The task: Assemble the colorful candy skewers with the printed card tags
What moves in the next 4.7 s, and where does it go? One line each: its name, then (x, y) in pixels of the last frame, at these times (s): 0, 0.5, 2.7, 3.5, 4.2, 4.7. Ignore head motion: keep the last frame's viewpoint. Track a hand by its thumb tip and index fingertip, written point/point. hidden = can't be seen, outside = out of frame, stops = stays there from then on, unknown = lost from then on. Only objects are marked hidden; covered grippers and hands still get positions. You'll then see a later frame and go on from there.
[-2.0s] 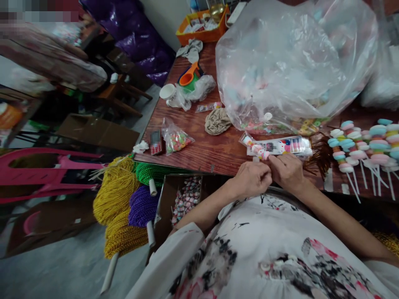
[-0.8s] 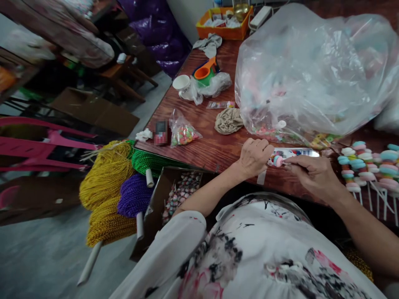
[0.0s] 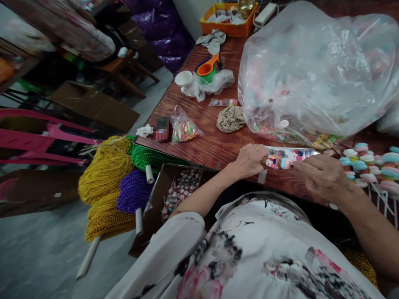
pastel marshmallow candy skewer: (284, 164) (291, 165) (286, 154) (270, 181) (274, 184) (273, 181)
clear printed candy sleeve: (272, 162) (276, 163) (280, 158) (274, 169) stops
left hand: (270, 164)/(265, 159) (275, 169)/(268, 162) (297, 169)/(293, 145) (271, 188)/(273, 176) (274, 197)/(272, 189) (272, 194)/(271, 191)
right hand: (305, 170)/(291, 168) (318, 170)/(304, 167) unknown

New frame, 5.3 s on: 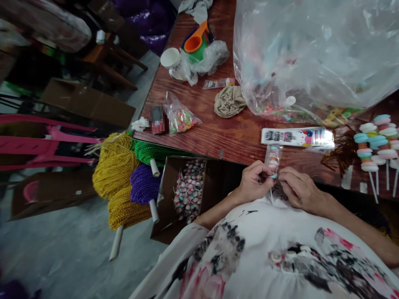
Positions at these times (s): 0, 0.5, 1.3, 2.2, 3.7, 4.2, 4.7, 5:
pastel marshmallow candy skewer: (274, 164) (270, 160) (265, 155) (277, 151) (286, 150) (280, 146) (274, 141) (279, 142)
clear printed candy sleeve: (274, 154) (271, 150) (262, 139) (261, 136) (278, 151) (241, 144) (268, 142) (272, 143)
left hand: (273, 178)/(270, 177) (272, 173)/(271, 161) (269, 168)/(267, 154) (269, 156)/(279, 142) (274, 157)/(282, 147) (272, 151)/(279, 142) (264, 147)/(267, 142) (273, 148)/(270, 144)
right hand: (282, 185)/(275, 187) (276, 173)/(271, 168) (283, 165)/(280, 156) (291, 168)/(287, 158) unknown

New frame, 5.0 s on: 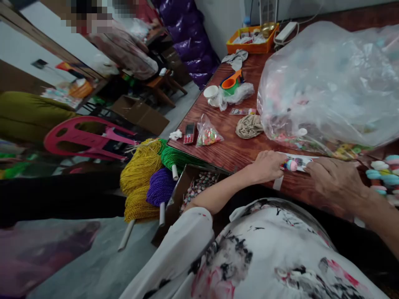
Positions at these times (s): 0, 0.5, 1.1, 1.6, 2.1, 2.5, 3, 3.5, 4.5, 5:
pastel marshmallow candy skewer: (291, 165) (291, 167) (287, 171) (288, 171) (289, 171) (286, 172) (287, 173) (286, 171) (294, 166) (292, 171)
clear printed candy sleeve: (284, 165) (281, 165) (281, 170) (282, 170) (284, 170) (281, 173) (281, 172) (281, 171) (284, 166) (285, 170)
left hand: (286, 169)/(282, 166) (280, 169)/(277, 161) (289, 179)/(282, 173) (290, 178)/(285, 174) (278, 173)/(281, 168) (281, 175)/(283, 171) (284, 177)/(282, 172) (286, 177)/(281, 173) (292, 189)/(295, 161) (296, 189)/(286, 182)
right hand: (315, 169)/(312, 174) (312, 170)/(312, 172) (308, 178)/(304, 179) (303, 175)/(298, 176) (305, 171)/(305, 175) (297, 173)/(297, 173) (307, 175)/(304, 179) (304, 174)/(303, 178) (312, 169)/(304, 171) unknown

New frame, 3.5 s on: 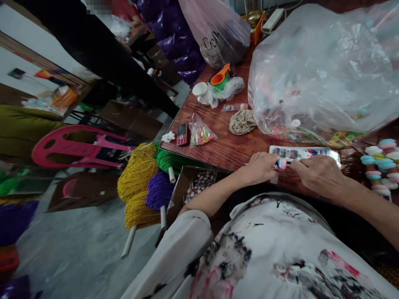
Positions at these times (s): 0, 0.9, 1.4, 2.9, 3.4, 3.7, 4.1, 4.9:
pastel marshmallow candy skewer: (281, 164) (289, 158) (287, 164) (290, 163) (286, 171) (287, 169) (297, 154) (299, 154)
clear printed candy sleeve: (276, 164) (278, 159) (280, 163) (279, 163) (275, 171) (278, 169) (284, 162) (286, 161)
left hand: (282, 170)/(277, 166) (287, 182)/(289, 153) (291, 182)/(282, 175) (276, 169)/(276, 165) (283, 190)/(278, 181) (286, 184)/(281, 177) (291, 170)/(286, 168) (286, 165)/(287, 163)
right hand: (298, 165)/(298, 169) (306, 160)/(299, 163) unknown

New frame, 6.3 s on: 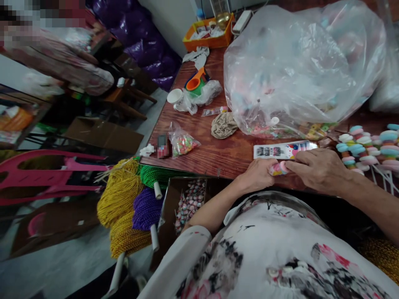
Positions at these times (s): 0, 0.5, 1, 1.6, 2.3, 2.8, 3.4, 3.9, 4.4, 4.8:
pastel marshmallow candy skewer: (281, 168) (279, 173) (280, 169) (276, 173) (284, 167) (278, 165) (267, 155) (263, 150) (258, 150) (257, 157)
clear printed candy sleeve: (273, 170) (275, 173) (275, 169) (272, 173) (282, 169) (276, 167) (257, 152) (253, 146) (249, 143) (246, 152)
right hand: (294, 166)/(287, 167) (297, 175)/(290, 182) (307, 164)/(302, 168) (292, 175)/(285, 174) (292, 166)/(292, 174) (290, 163)/(288, 166) (286, 162)/(281, 164) (279, 163)/(273, 157) (276, 168)/(271, 165) (267, 166)/(267, 173)

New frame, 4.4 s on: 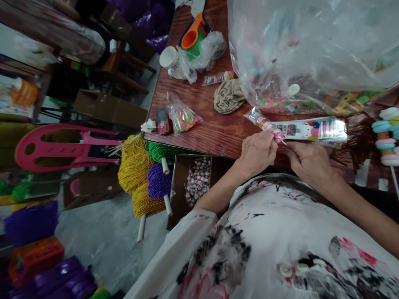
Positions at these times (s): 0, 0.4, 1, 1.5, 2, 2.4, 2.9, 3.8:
pastel marshmallow candy skewer: (268, 127) (266, 136) (285, 129) (274, 133) (264, 142) (275, 130) (292, 145) (272, 166)
clear printed candy sleeve: (257, 118) (253, 129) (282, 133) (271, 137) (262, 145) (266, 145) (289, 156) (264, 177)
left hand: (272, 141)/(272, 144) (273, 154)/(274, 155) (287, 135)/(287, 138) (273, 133)/(271, 134) (261, 142)/(262, 143) (275, 129)/(270, 132) (288, 139)/(296, 134) (284, 163)/(279, 166)
right hand: (288, 149)/(281, 145) (277, 147)/(276, 155) (304, 132)/(294, 131) (276, 137)/(273, 136) (270, 145)/(263, 148) (271, 142)/(277, 107) (295, 141)/(293, 144) (280, 152)/(283, 156)

